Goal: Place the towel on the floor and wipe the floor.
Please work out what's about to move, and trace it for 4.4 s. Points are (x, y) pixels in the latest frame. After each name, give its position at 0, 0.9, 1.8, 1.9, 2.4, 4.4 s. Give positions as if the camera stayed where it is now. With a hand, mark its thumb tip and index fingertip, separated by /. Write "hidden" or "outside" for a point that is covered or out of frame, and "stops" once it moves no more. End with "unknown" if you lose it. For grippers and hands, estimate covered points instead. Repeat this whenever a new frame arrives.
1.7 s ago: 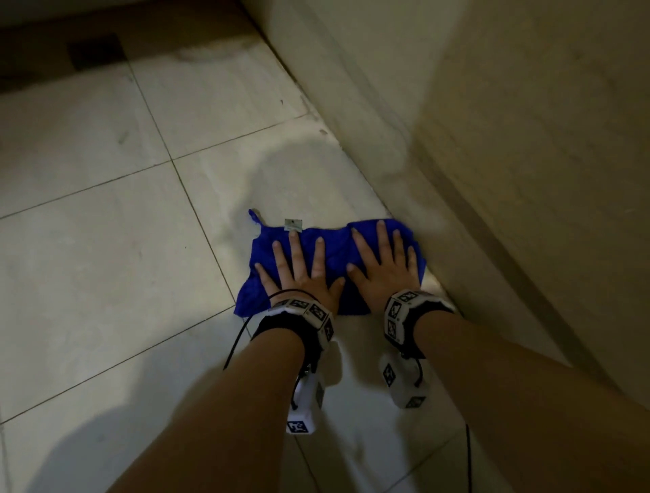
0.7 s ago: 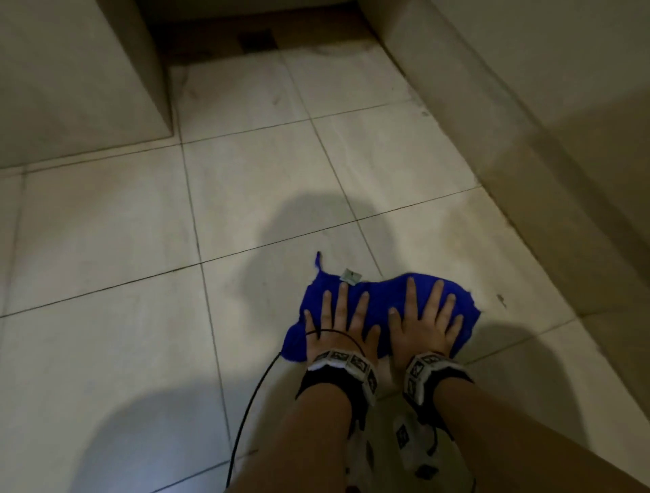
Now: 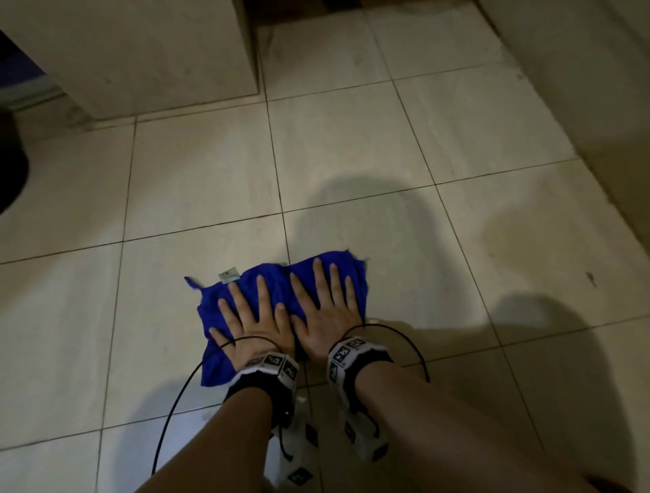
blue towel: (282, 305) (546, 264) (512, 292) (476, 294) (288, 333) (335, 309)
left hand: (279, 305)/(255, 277) (539, 276)/(529, 237) (515, 294)/(496, 266) (479, 299)/(459, 268) (274, 341)/(243, 312) (335, 325)/(299, 283)
right hand: (291, 314)/(293, 272) (561, 264)/(581, 240) (521, 285)/(556, 267) (486, 289)/(520, 268) (297, 344)/(314, 304) (336, 329)/(346, 297)

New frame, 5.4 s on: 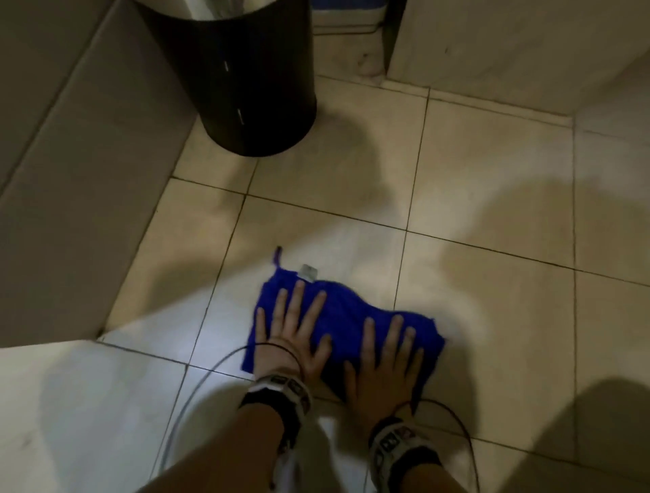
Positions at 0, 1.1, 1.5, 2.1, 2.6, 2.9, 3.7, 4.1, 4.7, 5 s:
blue towel: (344, 335) (348, 260) (353, 291) (351, 299) (237, 219) (226, 224) (237, 322) (399, 300) (493, 296) (399, 235)
left hand: (330, 335)/(316, 288) (337, 260)/(315, 224) (348, 283)/(331, 243) (346, 302)/(340, 259) (223, 219)/(205, 184) (216, 222)/(193, 189) (225, 308)/(191, 283) (384, 285)/(361, 247) (481, 281)/(471, 250) (379, 222)/(374, 192)
right hand: (345, 352)/(369, 323) (368, 266)/(377, 233) (361, 314)/(374, 280) (358, 320)/(370, 280) (247, 235)/(260, 199) (238, 235)/(251, 198) (250, 352)/(258, 310) (410, 317)/(419, 285) (495, 308)/(525, 287) (403, 250)/(428, 223)

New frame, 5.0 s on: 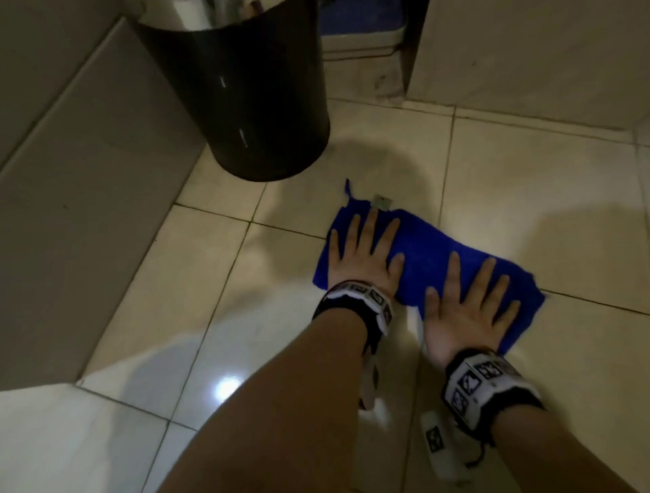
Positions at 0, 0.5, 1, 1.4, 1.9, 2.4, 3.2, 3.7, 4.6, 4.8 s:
blue towel: (427, 269) (251, 228) (252, 254) (352, 379) (365, 396) (371, 396) outside outside outside (182, 457)
left hand: (401, 253)/(396, 219) (227, 219)/(217, 186) (237, 240)/(222, 201) (335, 386)/(316, 332) (355, 405)/(336, 349) (355, 379)/(330, 332) outside/(331, 481) outside/(339, 433) (168, 483)/(159, 418) (162, 449)/(148, 388)
right hand: (432, 288)/(462, 255) (254, 241)/(275, 204) (255, 274)/(274, 243) (364, 391)/(384, 355) (389, 405)/(410, 367) (384, 414)/(400, 377) outside/(427, 486) outside/(414, 484) outside/(216, 475) outside/(205, 438)

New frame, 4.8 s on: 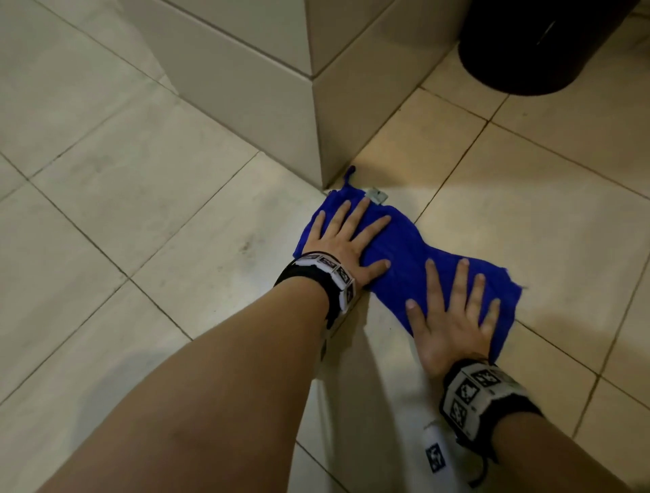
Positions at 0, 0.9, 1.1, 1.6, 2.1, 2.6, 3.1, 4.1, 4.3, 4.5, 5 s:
blue towel: (408, 272) (347, 291) (317, 294) (314, 347) (310, 296) (332, 226) (337, 235) (290, 386) (277, 374) (267, 333) (270, 248)
left hand: (390, 262)/(388, 214) (327, 293)/(310, 242) (296, 292)/(278, 238) (297, 352)/(261, 299) (299, 290)/(272, 238) (323, 221)/(296, 179) (328, 232)/(300, 189) (269, 384)/(263, 313) (261, 366)/(248, 301) (248, 326)/(230, 269) (261, 235)/(236, 196)
right hand: (410, 299)/(437, 263) (362, 310)/(381, 267) (322, 320)/(343, 272) (330, 373)/(345, 336) (321, 322)/(335, 278) (336, 250)/(351, 212) (338, 256)/(354, 216) (294, 420)/(313, 375) (282, 405)/(299, 362) (272, 368)/(287, 319) (271, 275)/(284, 234)

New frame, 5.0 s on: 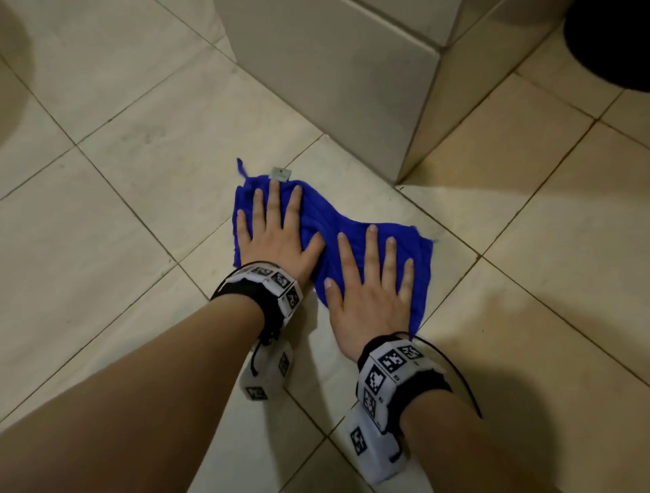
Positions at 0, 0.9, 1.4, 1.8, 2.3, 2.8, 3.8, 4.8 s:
blue towel: (330, 247) (417, 295) (433, 375) (461, 317) (464, 309) (572, 394) (468, 483) outside
left hand: (322, 230)/(296, 184) (409, 281)/(390, 226) (429, 358)/(407, 292) (458, 316)/(435, 256) (465, 309)/(434, 254) (547, 398)/(526, 325) (450, 464)/(432, 391) outside
right hand: (331, 278)/(349, 233) (416, 331)/(438, 287) (424, 419)/(449, 369) (464, 356)/(496, 311) (458, 343)/(495, 297) (614, 422)/(629, 380) outside/(523, 479) outside

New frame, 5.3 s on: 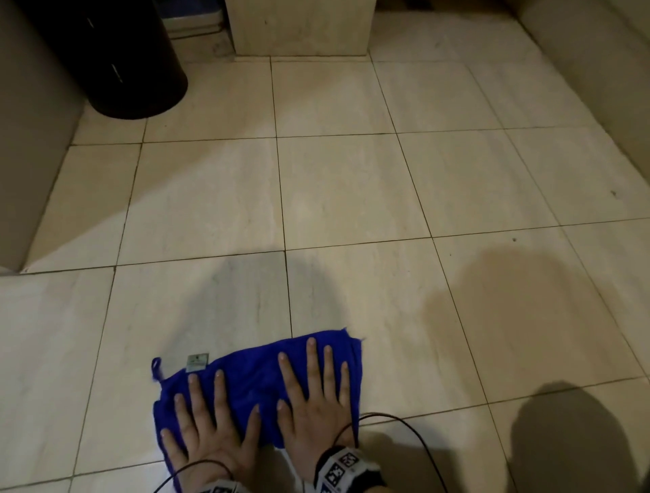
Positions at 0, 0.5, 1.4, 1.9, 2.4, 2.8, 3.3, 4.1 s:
blue towel: (260, 394) (369, 382) (363, 273) (379, 314) (385, 373) (391, 355) (397, 347) (403, 309)
left hand: (261, 396)/(212, 371) (367, 380)/(331, 366) (364, 276)/(334, 241) (374, 327)/(350, 295) (385, 386)/(364, 352) (391, 367)/(363, 335) (406, 359)/(371, 325) (422, 331)/(376, 284)
right hand: (277, 405)/(287, 358) (394, 376)/(394, 343) (378, 274)/(389, 246) (395, 316)/(405, 285) (400, 369)/(401, 344) (406, 365)/(407, 329) (421, 352)/(417, 312) (416, 312)/(419, 276)

